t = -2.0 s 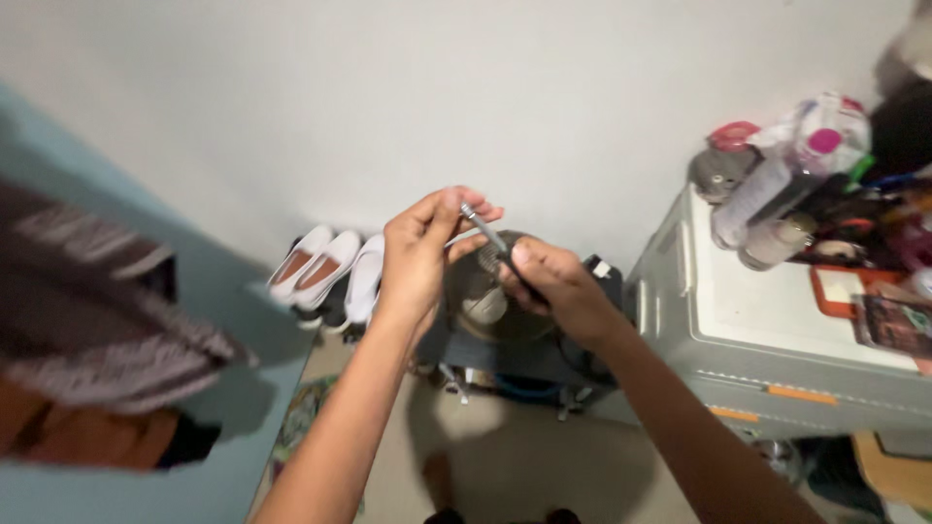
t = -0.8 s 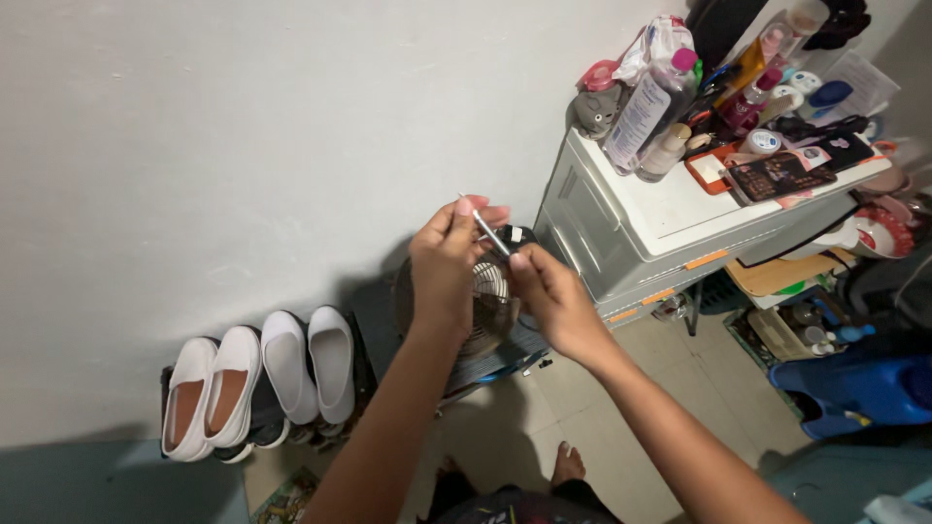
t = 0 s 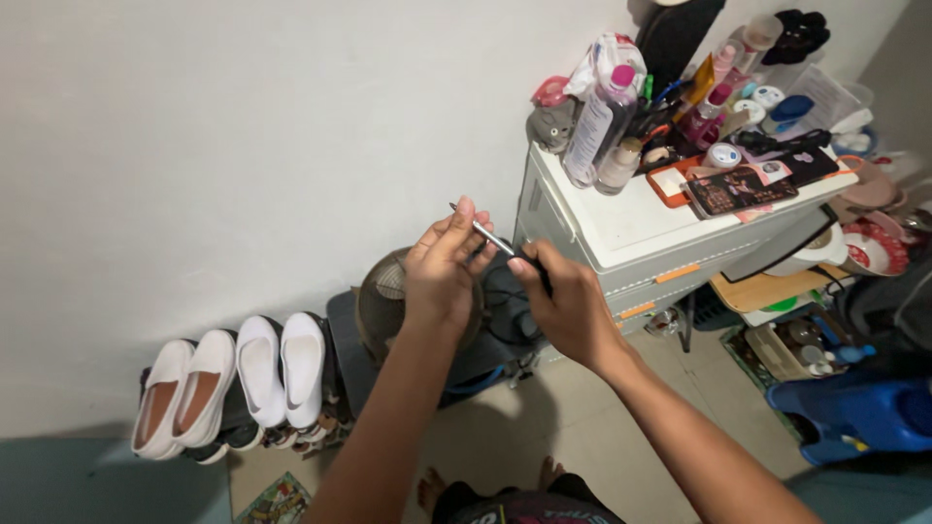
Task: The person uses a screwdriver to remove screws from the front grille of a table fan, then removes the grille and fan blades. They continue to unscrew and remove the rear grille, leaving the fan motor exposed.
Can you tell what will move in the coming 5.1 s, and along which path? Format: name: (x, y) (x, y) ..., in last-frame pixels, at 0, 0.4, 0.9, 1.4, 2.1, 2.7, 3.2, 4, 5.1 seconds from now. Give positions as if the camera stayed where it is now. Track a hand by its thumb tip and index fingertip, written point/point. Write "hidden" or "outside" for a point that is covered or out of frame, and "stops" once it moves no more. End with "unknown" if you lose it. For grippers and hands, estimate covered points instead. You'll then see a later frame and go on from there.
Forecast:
black-handled screwdriver: (508, 249) (507, 271) (510, 329) (503, 336) (482, 335) (482, 336) (477, 339) (488, 343) (481, 340)
left hand: (459, 209)/(469, 214) (469, 236)/(474, 249) (474, 370)/(474, 362) (477, 356)/(483, 349) (479, 359)/(486, 352) (483, 349)/(488, 345) stops
right hand: (516, 262)/(529, 262) (506, 280)/(515, 274) (506, 332)/(514, 325) (502, 338)/(511, 334) (484, 344)/(491, 334) (474, 339)/(487, 338) (496, 349)/(495, 345) (501, 356)/(508, 351) (489, 353)/(487, 344)

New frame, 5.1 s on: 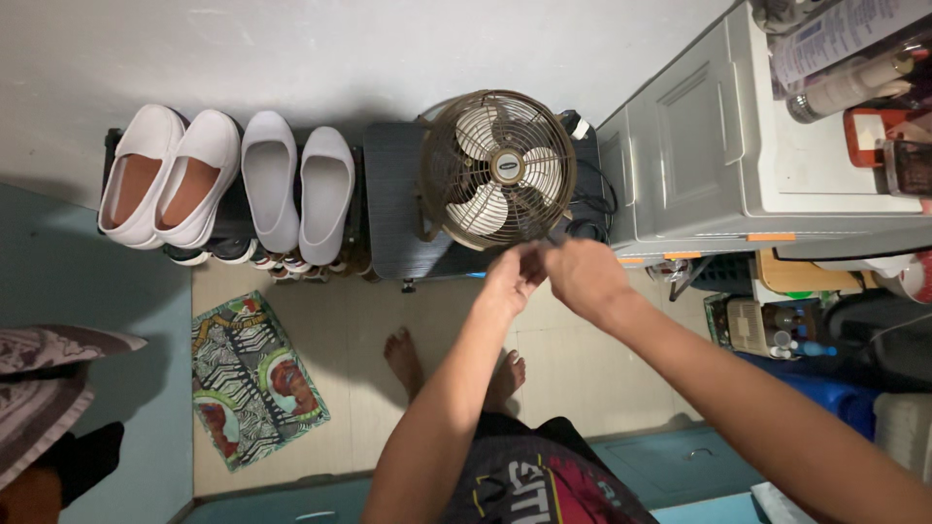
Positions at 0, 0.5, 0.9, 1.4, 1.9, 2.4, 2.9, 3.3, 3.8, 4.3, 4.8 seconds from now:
black-handled screwdriver: (550, 250) (553, 253) (557, 255) (548, 261) (558, 257) (560, 259) (560, 262) stops
right hand: (556, 269)/(554, 257) (562, 268)/(561, 265) (548, 255)/(550, 250) (542, 274)/(539, 261) (568, 280)/(553, 257) (569, 282)/(552, 252) (561, 272)/(559, 264) (551, 265)/(553, 273) (583, 275)/(554, 253) (576, 283)/(569, 269) (578, 294)/(558, 271)

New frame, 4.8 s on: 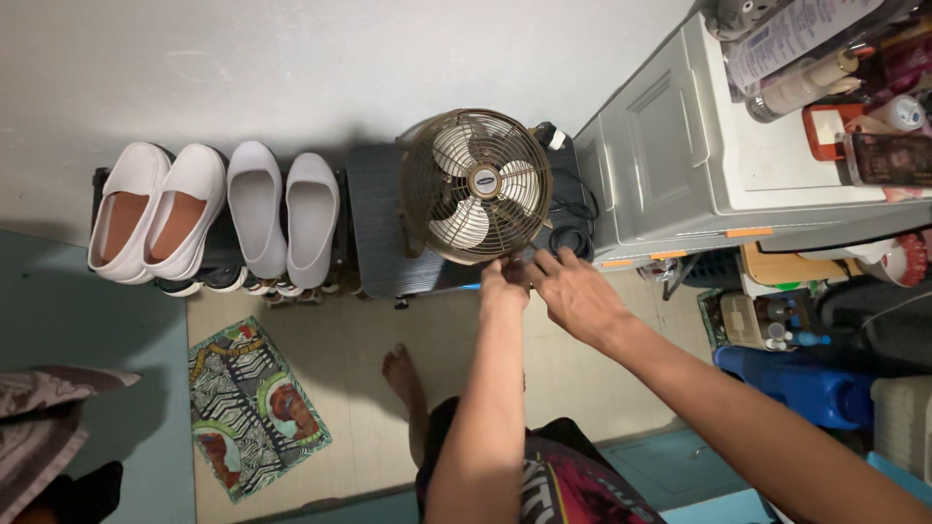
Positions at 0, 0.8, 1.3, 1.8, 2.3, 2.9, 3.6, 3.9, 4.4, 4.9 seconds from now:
black-handled screwdriver: (539, 269) (545, 272) (567, 263) (583, 266) (593, 263) (550, 266) (546, 264) (524, 263) (531, 257) (540, 258)
right hand: (557, 293)/(537, 273) (560, 291)/(548, 267) (576, 279)/(571, 254) (590, 279)/(585, 255) (599, 279)/(597, 254) (557, 277)/(550, 258) (568, 287)/(548, 256) (533, 272)/(518, 263) (541, 272)/(530, 263) (565, 262)/(541, 236)

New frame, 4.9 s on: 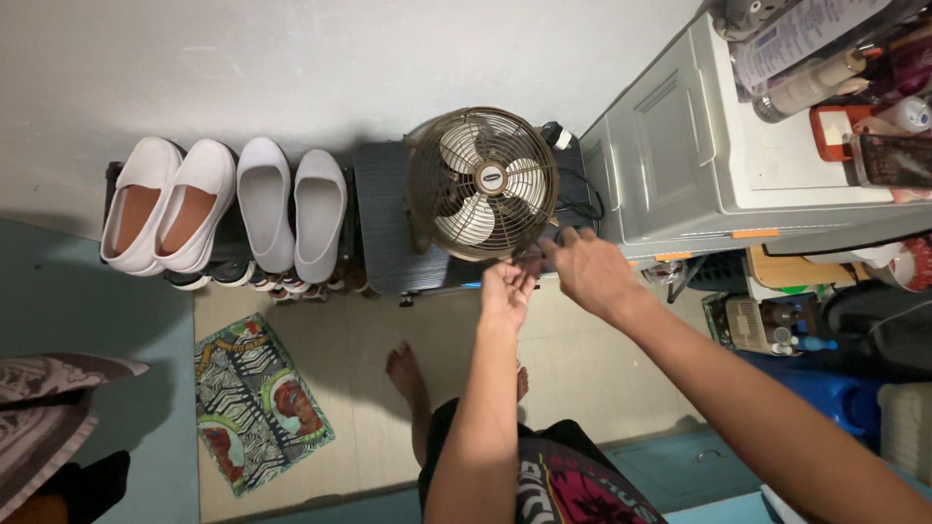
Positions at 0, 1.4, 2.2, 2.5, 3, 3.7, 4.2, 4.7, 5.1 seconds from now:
black-handled screwdriver: (543, 261) (545, 260) (551, 266) (549, 273) (551, 275) (598, 270) (737, 212) (899, 215) (842, 257)
tiny metal screw: hidden hidden hidden hidden hidden hidden (721, 158) (818, 180) (804, 171)
left hand: (514, 268)/(515, 257) (516, 258)/(524, 254) (510, 259)/(512, 258) (511, 255)/(511, 260) (513, 256)/(512, 258) (550, 237)/(549, 230) (726, 156)/(717, 150) (828, 179)/(822, 172) (816, 171)/(810, 172)
right hand: (568, 264)/(545, 239) (552, 273)/(547, 257) (570, 276)/(550, 255) (569, 285)/(548, 265) (577, 299)/(555, 272) (607, 287)/(596, 260) (725, 221)/(722, 231) (901, 224)/(880, 244) (851, 261)/(827, 265)

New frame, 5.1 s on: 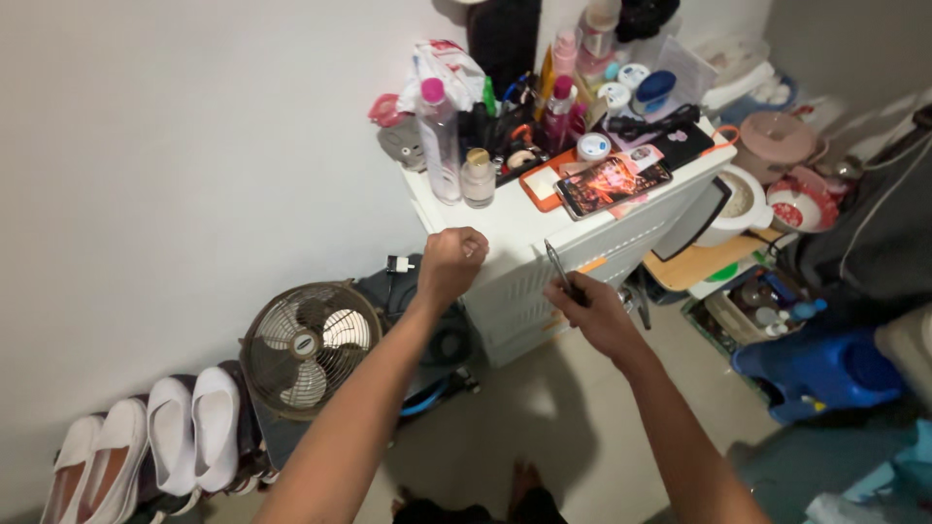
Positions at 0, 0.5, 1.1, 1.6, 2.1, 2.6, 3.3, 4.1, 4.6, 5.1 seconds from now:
black-handled screwdriver: (566, 282) (574, 283) (551, 239) (525, 231) (521, 232) (497, 222) (500, 242) stops
round wire front fan grille: (306, 345) (306, 345) (306, 345) (306, 345) (306, 345) (306, 345) (340, 338) (351, 342) (343, 343) (336, 347)
bronze table fan body: (310, 352) (310, 352) (310, 352) (310, 352) (310, 352) (310, 352) (310, 352) (350, 345) (342, 346) (336, 348)
tiny metal screw: (478, 247) (482, 254) (497, 244) stops
left hand: (481, 245)/(483, 245) (479, 252)/(482, 248) (445, 270)/(447, 261) (395, 299)/(396, 287) (398, 297)/(401, 288) (346, 309)/(347, 300) (295, 353)/(280, 339) (331, 366)/(295, 336) (296, 348)/(288, 348) (296, 345)/(273, 350)
right hand: (549, 292)/(551, 297) (555, 293)/(555, 297) (545, 254)/(547, 230) (533, 242)/(523, 226) (525, 244)/(522, 225) (481, 223)/(482, 192) (368, 315)/(389, 282) (370, 336)/(405, 290) (371, 332)/(394, 294) (358, 338)/(381, 294)

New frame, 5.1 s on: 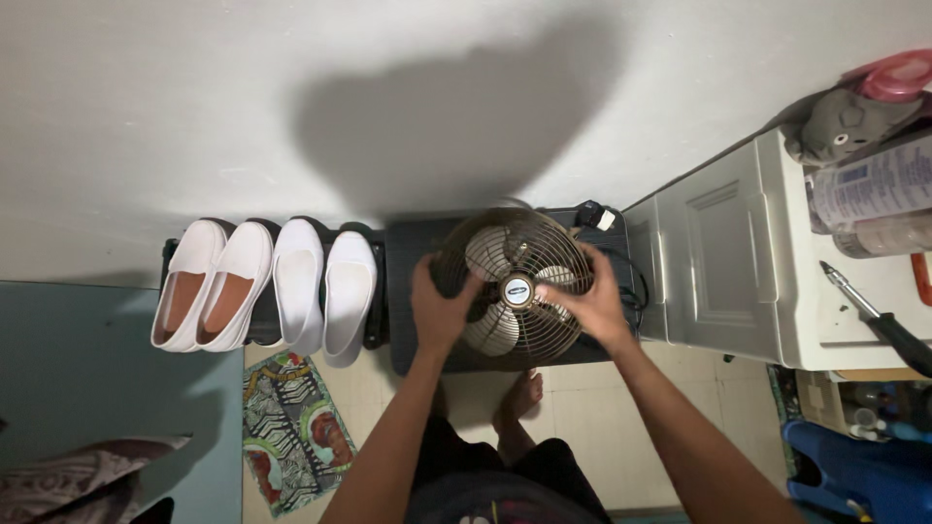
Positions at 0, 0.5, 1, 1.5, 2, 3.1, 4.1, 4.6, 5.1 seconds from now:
round wire front fan grille: (515, 291) (522, 296) (525, 293) (519, 290) (484, 286) (705, 296) outside outside outside
left hand: (483, 272)/(436, 254) (499, 290)/(450, 249) (502, 275)/(455, 244) (492, 270)/(443, 246) (455, 268)/(402, 259) (601, 253)/(603, 166) outside outside outside
right hand: (541, 292)/(577, 247) (550, 315)/(580, 264) (551, 307)/(587, 258) (540, 282)/(582, 245) (502, 277)/(553, 223) (860, 318)/(817, 199) outside outside outside

